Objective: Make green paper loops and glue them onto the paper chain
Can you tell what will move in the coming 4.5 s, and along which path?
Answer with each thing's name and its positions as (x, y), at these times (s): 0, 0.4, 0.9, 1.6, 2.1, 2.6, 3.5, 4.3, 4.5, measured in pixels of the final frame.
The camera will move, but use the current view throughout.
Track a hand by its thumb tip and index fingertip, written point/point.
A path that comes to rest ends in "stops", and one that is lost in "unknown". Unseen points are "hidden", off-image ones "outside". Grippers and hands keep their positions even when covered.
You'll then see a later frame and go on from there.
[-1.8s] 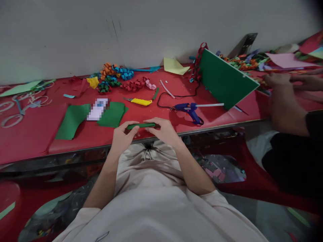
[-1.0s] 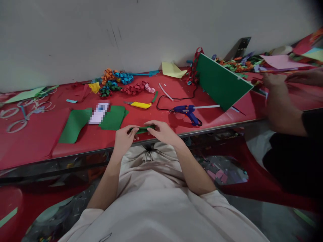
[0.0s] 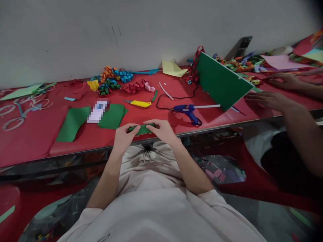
left hand: (140, 126)/(139, 126) (139, 126)/(139, 127) (141, 133)/(141, 131) (138, 126)/(137, 123) (141, 130)/(140, 127) (139, 126)/(135, 121) stops

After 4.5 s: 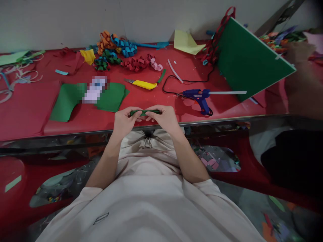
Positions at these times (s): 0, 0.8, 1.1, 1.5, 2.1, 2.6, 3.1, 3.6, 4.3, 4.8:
left hand: (144, 111)/(142, 111) (140, 113)/(142, 111) (144, 116)/(143, 115) (139, 113)/(140, 112) (140, 115)/(138, 113) (140, 111)/(140, 110) (139, 113)/(141, 112) (143, 116)/(143, 117) (134, 111)/(135, 114) (139, 110)/(138, 111)
right hand: (146, 113)/(145, 111) (149, 115)/(144, 112) (147, 115)/(145, 113) (151, 112)/(147, 115) (149, 111)/(146, 113) (150, 112)/(146, 109) (147, 116)/(143, 112) (146, 115)/(145, 118) (156, 112)/(151, 112) (153, 111)/(151, 113)

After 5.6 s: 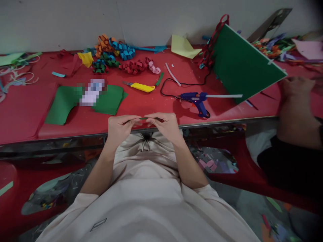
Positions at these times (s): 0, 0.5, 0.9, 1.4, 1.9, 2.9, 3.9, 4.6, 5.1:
folded green paper strip: (143, 118) (143, 116) (142, 114) (142, 114) (150, 110) (142, 113) (146, 111) (145, 117) (137, 112)
left hand: (139, 119)/(141, 119) (141, 119)/(140, 113) (139, 112)/(139, 111) (141, 116)/(140, 111) (129, 114)/(129, 112) (135, 113)/(136, 112) (144, 117)/(143, 113) (142, 118)/(144, 117) (135, 116)/(140, 111)
right hand: (148, 119)/(145, 119) (150, 116)/(146, 113) (147, 113)/(143, 110) (148, 115)/(144, 110) (156, 110)/(150, 107) (149, 114)/(147, 111) (147, 105)/(149, 103) (148, 116)/(147, 117) (201, 111)/(199, 110)

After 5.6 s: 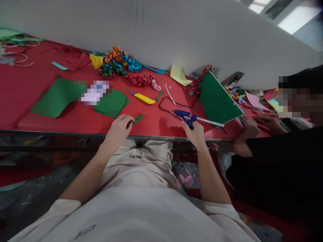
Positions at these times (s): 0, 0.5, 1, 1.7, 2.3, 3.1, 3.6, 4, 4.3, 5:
folded green paper strip: (135, 121) (137, 119) (137, 118) (137, 119) (136, 119) (139, 120) (141, 125) stops
blue hot glue gun: (187, 118) (158, 122) (149, 122) (150, 122) (158, 115) (180, 117) stops
left hand: (131, 123)/(135, 121) (132, 125)/(137, 120) (132, 126)/(137, 118) (132, 126)/(137, 119) (131, 125)/(136, 118) (130, 124)/(134, 115) (136, 125)/(138, 119) (142, 129)/(144, 121) (142, 126)/(142, 120) (143, 125)/(141, 123)
right hand: (182, 121)/(183, 124) (155, 127)/(159, 130) (148, 128)/(154, 128) (149, 128)/(155, 128) (156, 120)/(161, 121) (181, 126)/(185, 121) (150, 126)/(146, 121) (147, 127)/(145, 124) (147, 127)/(145, 125) (148, 124)/(145, 127)

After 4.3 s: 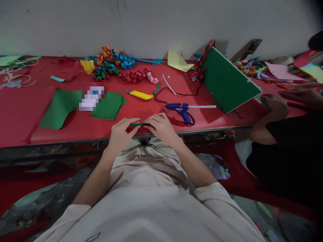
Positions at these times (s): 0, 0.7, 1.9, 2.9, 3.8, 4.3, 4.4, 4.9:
folded green paper strip: (140, 124) (140, 122) (140, 125) (140, 125) (147, 121) (138, 123) (138, 123) (142, 124)
left hand: (139, 126)/(139, 119) (140, 125)/(138, 122) (138, 126)/(138, 125) (134, 135)/(139, 126) (147, 131)/(148, 121) (126, 135)/(132, 127) (125, 133)/(130, 128) (136, 126)/(136, 124)
right hand: (145, 125)/(143, 124) (144, 123)/(142, 126) (142, 124)/(142, 127) (146, 130)/(140, 123) (151, 127)/(148, 118) (152, 126)/(148, 118) (151, 126)/(148, 119) (151, 122)/(150, 122)

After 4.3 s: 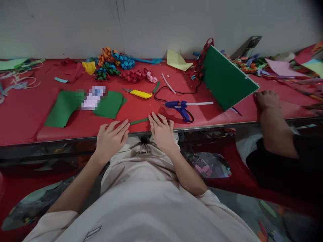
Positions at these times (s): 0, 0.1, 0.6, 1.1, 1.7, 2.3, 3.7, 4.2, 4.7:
folded green paper strip: (139, 122) (139, 122) (143, 123) (144, 125) (144, 121) (139, 123) (157, 89) stops
small green paper sheet: (109, 106) (109, 106) (109, 106) (109, 106) (109, 106) (109, 106) (109, 106) (109, 107) (112, 118)
left hand: (126, 133)/(132, 124) (126, 130)/(130, 125) (136, 123)/(136, 122) (141, 132)/(144, 133) (142, 131)/(144, 131) (137, 120)/(142, 117) (160, 77)/(157, 80) (116, 127)/(115, 117) (115, 129)/(114, 118)
right hand: (152, 124)/(148, 116) (151, 124)/(148, 117) (151, 120)/(149, 120) (146, 116)/(144, 117) (146, 110)/(148, 115) (140, 128)/(142, 130) (159, 134)/(157, 133) (145, 119)/(142, 126) (123, 121)/(120, 108)

